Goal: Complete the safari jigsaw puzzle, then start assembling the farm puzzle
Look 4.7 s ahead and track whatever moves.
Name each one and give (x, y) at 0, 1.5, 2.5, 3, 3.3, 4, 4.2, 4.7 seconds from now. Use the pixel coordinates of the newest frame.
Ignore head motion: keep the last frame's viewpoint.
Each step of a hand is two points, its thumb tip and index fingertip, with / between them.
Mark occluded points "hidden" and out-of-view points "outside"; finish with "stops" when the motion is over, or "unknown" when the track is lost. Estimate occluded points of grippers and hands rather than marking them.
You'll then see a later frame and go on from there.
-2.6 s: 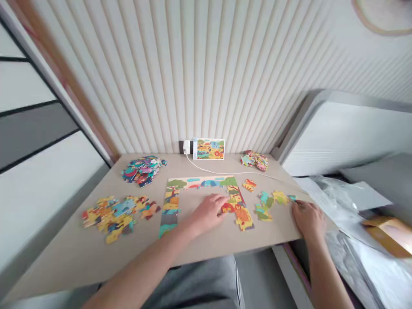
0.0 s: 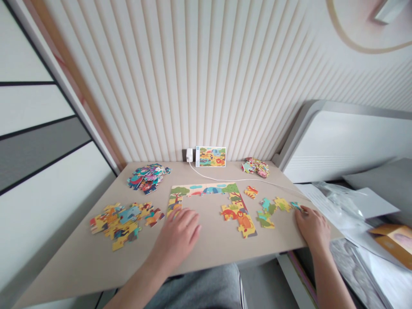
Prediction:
yellow puzzle piece with red leaves: (250, 191) (251, 193) (237, 232) stops
left hand: (197, 226)/(201, 220) (168, 230)/(172, 217) (168, 232)/(172, 217) (169, 232)/(172, 217) (169, 231)/(172, 217) (169, 232)/(172, 217) (169, 232)/(172, 217) (170, 235)/(174, 224)
right hand: (298, 212)/(302, 208) (250, 196)/(252, 187) (241, 241)/(234, 231) (238, 240)/(232, 235) (239, 240)/(232, 235) (240, 245)/(233, 234) (240, 244)/(234, 231) (261, 233)/(259, 223)

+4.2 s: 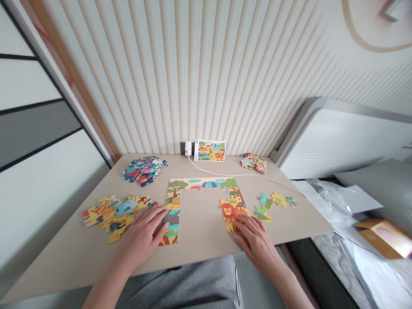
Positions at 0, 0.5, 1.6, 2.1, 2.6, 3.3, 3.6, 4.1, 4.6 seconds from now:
left hand: (167, 225)/(170, 210) (168, 228)/(172, 217) (168, 233)/(174, 221) (168, 232)/(174, 222) (172, 244)/(177, 232) (171, 243)/(177, 239) (169, 241)/(176, 237) stops
right hand: (238, 236)/(232, 225) (258, 226)/(256, 217) (253, 225)/(250, 212) (242, 229)/(238, 217) (241, 232)/(235, 223) (239, 212)/(235, 210) (241, 209)/(238, 210) (259, 223)/(264, 213) (261, 222)/(262, 210)

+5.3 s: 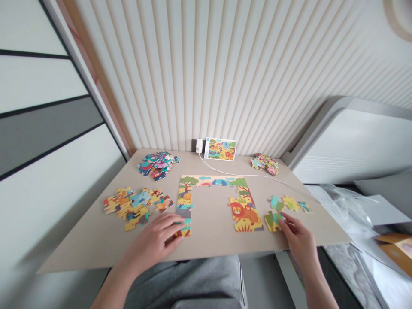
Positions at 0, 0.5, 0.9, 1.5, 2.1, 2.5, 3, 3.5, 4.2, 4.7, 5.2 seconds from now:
green and yellow puzzle piece: (273, 221) (271, 221) (271, 221) (271, 221) (273, 221) (256, 218) (204, 224) (209, 226) (196, 222) (210, 218) (266, 210)
left hand: (179, 234)/(186, 228) (179, 234)/(185, 228) (179, 234)/(185, 226) (179, 234)/(185, 226) (179, 234)/(185, 226) (181, 234)/(187, 219) (180, 233)/(187, 221) (181, 233)/(187, 220) (181, 234)/(187, 226) (179, 232)/(185, 221) (178, 233)/(185, 221)
right hand: (280, 220)/(280, 213) (282, 211)/(281, 207) (277, 211)/(278, 207) (278, 211)/(279, 205) (271, 230)/(276, 218) (257, 229)/(261, 210) (211, 234)/(204, 211) (216, 237)/(210, 212) (206, 232)/(195, 210) (218, 227)/(211, 207) (271, 218)/(268, 203)

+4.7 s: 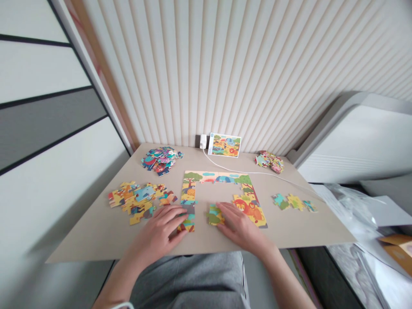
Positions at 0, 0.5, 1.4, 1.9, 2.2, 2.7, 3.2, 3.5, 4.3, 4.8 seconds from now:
green and yellow puzzle piece: (216, 215) (272, 209) stops
teal and green puzzle piece: (281, 202) (281, 202) (287, 200) (227, 211) (200, 223) (203, 223) (200, 223) (199, 223) (200, 224) (211, 221)
left hand: (184, 227)/(190, 217) (183, 228)/(190, 218) (184, 228)/(190, 218) (185, 228)/(191, 219) (185, 228)/(192, 220) (186, 228)/(193, 214) (185, 228)/(195, 222) stops
right hand: (223, 224)/(216, 204) (276, 217)/(274, 202) (287, 205)/(286, 202) (234, 217)/(226, 210) (207, 240)/(202, 233) (204, 233)/(206, 222) (203, 230)/(204, 219) (205, 230)/(204, 220) (204, 230)/(203, 223) (270, 214)/(271, 204)

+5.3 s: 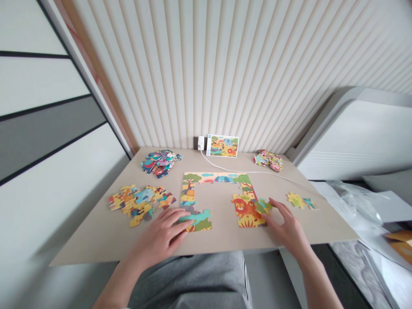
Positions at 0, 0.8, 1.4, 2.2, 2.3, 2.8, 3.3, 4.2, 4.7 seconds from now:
green and yellow puzzle piece: (263, 207) (220, 218) stops
yellow puzzle piece with lime patches: (296, 200) (296, 200) (296, 200) (296, 200) (296, 200) (296, 200) (295, 199) (287, 212) (239, 217)
left hand: (183, 231)/(194, 224) (183, 231)/(194, 224) (185, 232)/(195, 225) (205, 239)/(215, 226) (205, 238)/(215, 226) (202, 238)/(215, 229) stops
right hand: (266, 214)/(269, 199) (226, 226)/(220, 205) (223, 225)/(215, 209) (227, 230)/(219, 219) (229, 233)/(220, 224) (246, 238)/(236, 229) (289, 209)/(291, 206) (290, 210)/(292, 210) (243, 222)/(244, 209)

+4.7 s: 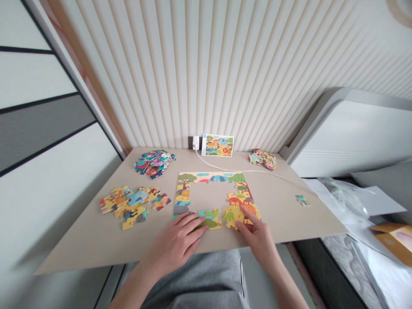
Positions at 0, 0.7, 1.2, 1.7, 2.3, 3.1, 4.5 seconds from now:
yellow puzzle piece with lime patches: (234, 215) (228, 216) (231, 216) (228, 214) (228, 214) (227, 213) (224, 216)
right hand: (238, 221)/(239, 208) (235, 221)/(235, 211) (238, 218)/(239, 212) (235, 217)/(236, 216) (235, 223)/(237, 218) (228, 221)/(229, 205) (236, 226)/(228, 224)

